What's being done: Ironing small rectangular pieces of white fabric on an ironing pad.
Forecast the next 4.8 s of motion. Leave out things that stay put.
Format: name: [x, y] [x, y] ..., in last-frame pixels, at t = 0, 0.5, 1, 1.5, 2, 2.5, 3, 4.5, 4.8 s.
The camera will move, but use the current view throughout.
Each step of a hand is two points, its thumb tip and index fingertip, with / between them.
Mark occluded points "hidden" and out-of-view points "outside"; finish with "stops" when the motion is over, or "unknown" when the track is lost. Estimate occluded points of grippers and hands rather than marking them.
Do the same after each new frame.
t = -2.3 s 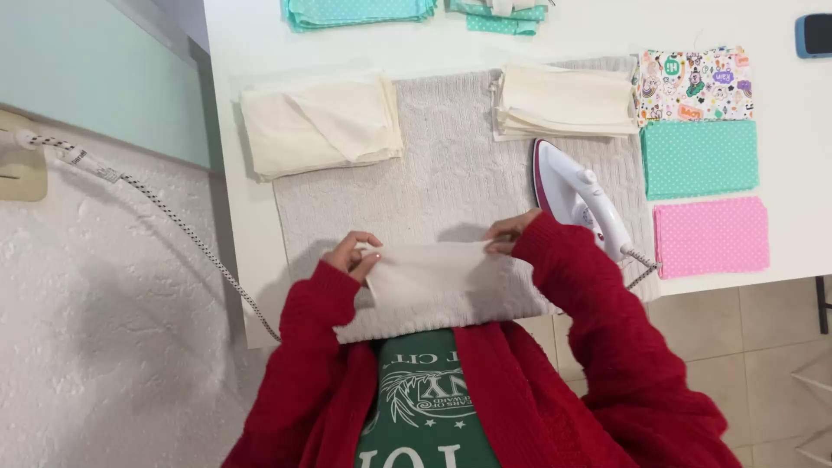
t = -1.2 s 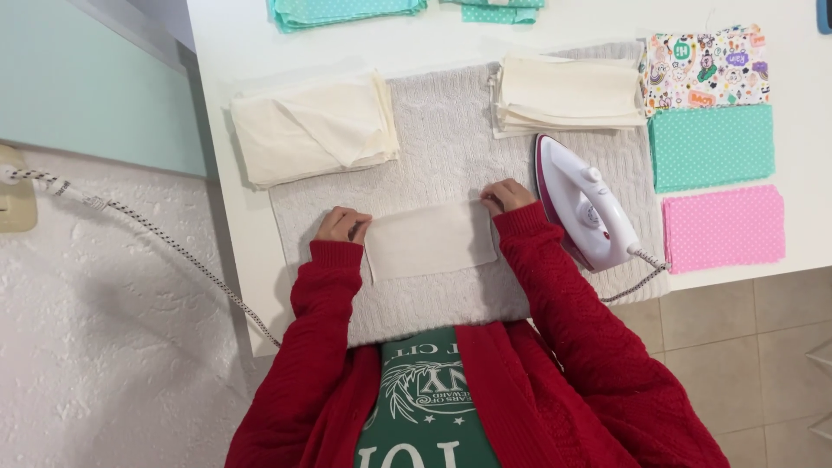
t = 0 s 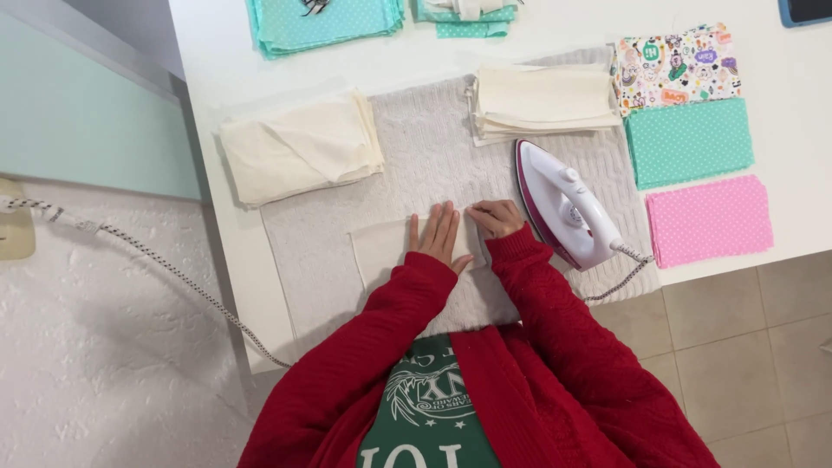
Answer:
white and magenta iron: [567, 205] [567, 205] [557, 202] [519, 226] [507, 218] [524, 214] [518, 236] [484, 228] [485, 228]
left hand: [471, 255]/[457, 214] [470, 252]/[460, 212] [473, 250]/[463, 212] [473, 250]/[459, 212] [418, 234]/[414, 206] [446, 235]/[450, 215] [445, 234]/[449, 213] [367, 227]/[370, 227] [361, 229]/[364, 230]
right hand: [475, 213]/[469, 210] [485, 216]/[478, 206] [551, 187]/[575, 185] [515, 227]/[536, 213] [505, 221]/[527, 205] [523, 221]/[545, 211] [518, 227]/[539, 226] [479, 220]/[500, 222] [478, 226]/[496, 204]

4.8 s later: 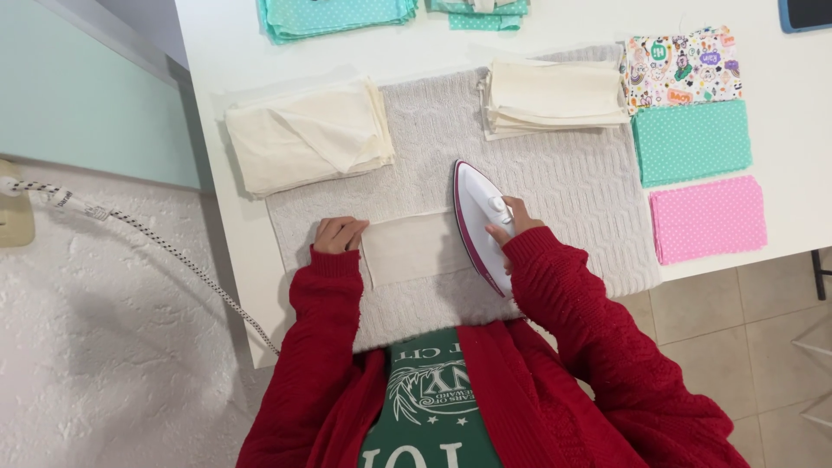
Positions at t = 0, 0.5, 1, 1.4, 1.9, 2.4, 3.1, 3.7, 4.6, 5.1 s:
white and magenta iron: [489, 225] [488, 224] [479, 229] [463, 231] [495, 231] [526, 201] [451, 205] [439, 210] [412, 214] [409, 215]
left hand: [362, 223]/[365, 224] [358, 223]/[366, 225] [349, 228]/[366, 227] [349, 228]/[368, 227] [351, 228]/[367, 226] [352, 226]/[367, 227] [351, 227]/[361, 229] [350, 226]/[361, 227] [318, 229]/[321, 238] [319, 230]/[321, 238]
right hand: [481, 223]/[498, 201] [481, 220]/[498, 198] [473, 223]/[489, 202] [452, 230]/[467, 206] [488, 226]/[504, 207] [517, 201]/[535, 178] [450, 214]/[444, 188] [436, 219]/[431, 195] [404, 228]/[401, 201] [404, 229]/[399, 203]

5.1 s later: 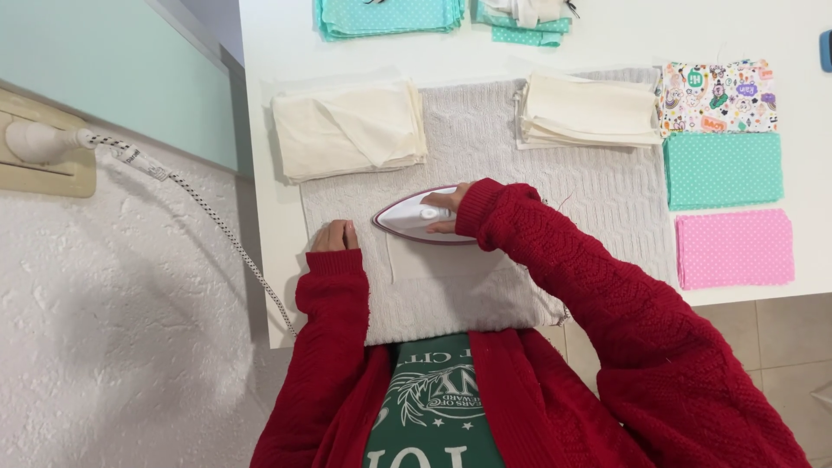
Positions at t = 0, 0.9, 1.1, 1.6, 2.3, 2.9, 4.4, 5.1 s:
white and magenta iron: [435, 214] [436, 214] [436, 214] [436, 214] [452, 212] [517, 210] [620, 233] [620, 233]
small white fabric rectangle: [450, 256] [450, 256] [450, 256] [450, 256] [450, 256] [450, 256] [491, 259] [439, 251]
left hand: [348, 220]/[349, 229] [348, 220]/[349, 229] [348, 221]/[349, 229] [349, 220]/[349, 229] [349, 223]/[349, 229] [402, 248]/[403, 219] [512, 222]/[506, 216] [398, 284]/[390, 262]
right hand: [430, 227]/[427, 202] [429, 228]/[428, 203] [431, 228]/[427, 203] [431, 228]/[427, 203] [446, 223]/[445, 198] [510, 212]/[514, 189] [503, 263]/[515, 241] [428, 213]/[433, 211]

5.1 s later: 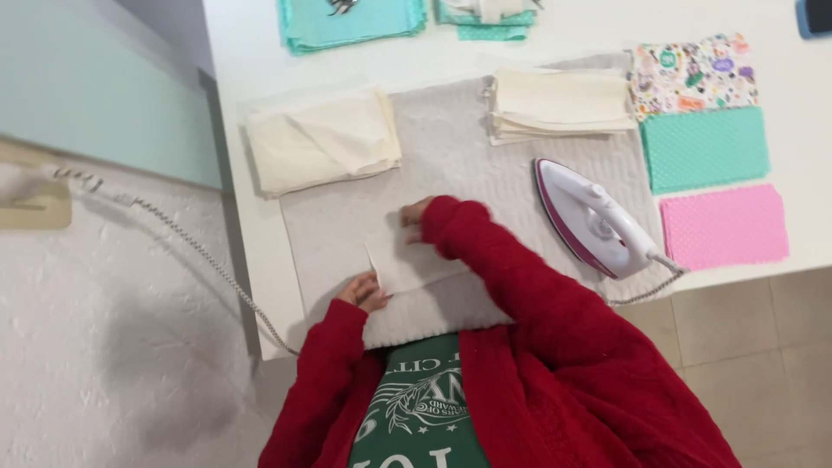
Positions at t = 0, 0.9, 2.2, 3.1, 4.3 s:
white and magenta iron: [593, 218] [593, 218] [593, 218] [593, 218] [508, 211]
small white fabric rectangle: [419, 257] [431, 244] [425, 245] [433, 248] [433, 248]
left hand: [382, 295]/[373, 274] [375, 230]/[374, 224] [484, 256]/[476, 218] [475, 252]/[466, 216] [408, 229]/[414, 223]
right hand: [402, 222]/[408, 219] [480, 210]/[481, 205] [485, 210]/[481, 211] [551, 193]/[548, 171] [515, 224]/[528, 204]

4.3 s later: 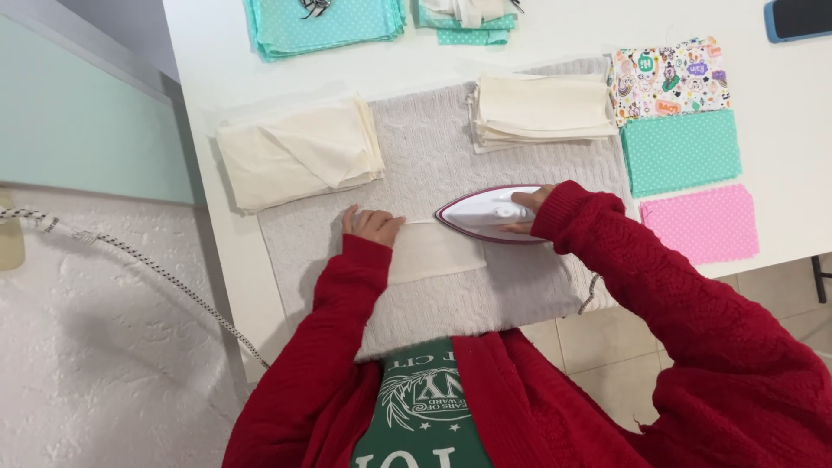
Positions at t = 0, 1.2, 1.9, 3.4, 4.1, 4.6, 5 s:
white and magenta iron: [499, 213] [441, 211] [406, 216] stops
left hand: [397, 229]/[402, 223] [356, 227]/[361, 228] [314, 236]/[316, 228] stops
right hand: [506, 227]/[519, 206] [448, 225]/[462, 203] [409, 229]/[428, 207] [402, 230]/[418, 210] stops

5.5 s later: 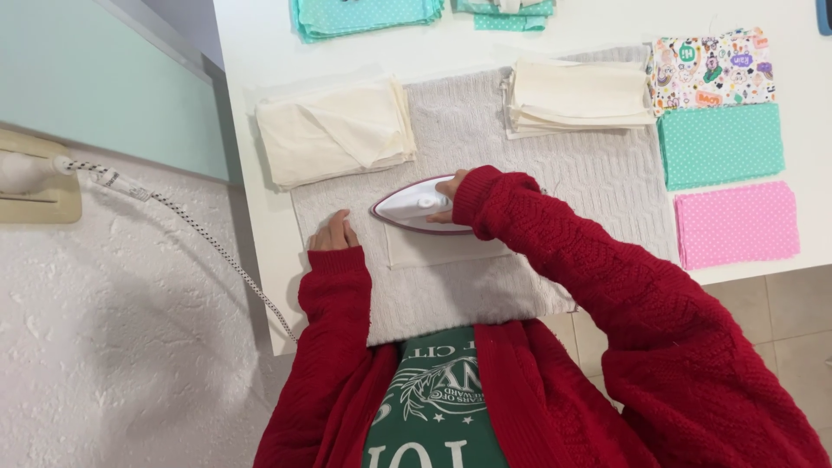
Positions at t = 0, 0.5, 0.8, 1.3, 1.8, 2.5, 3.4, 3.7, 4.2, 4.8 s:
white and magenta iron: [433, 204] [490, 202] [524, 202] [550, 204] [494, 242] [417, 248] stops
left hand: [345, 220]/[345, 212] [377, 228]/[383, 211] [377, 226]/[382, 212] [375, 226]/[381, 213] [374, 226]/[380, 212] [353, 229]/[359, 206] stops
right hand: [432, 218]/[450, 199] [487, 210]/[509, 193] [522, 206]/[547, 196] [548, 202]/[574, 190] [493, 249]/[513, 237] [407, 249]/[430, 241] stops

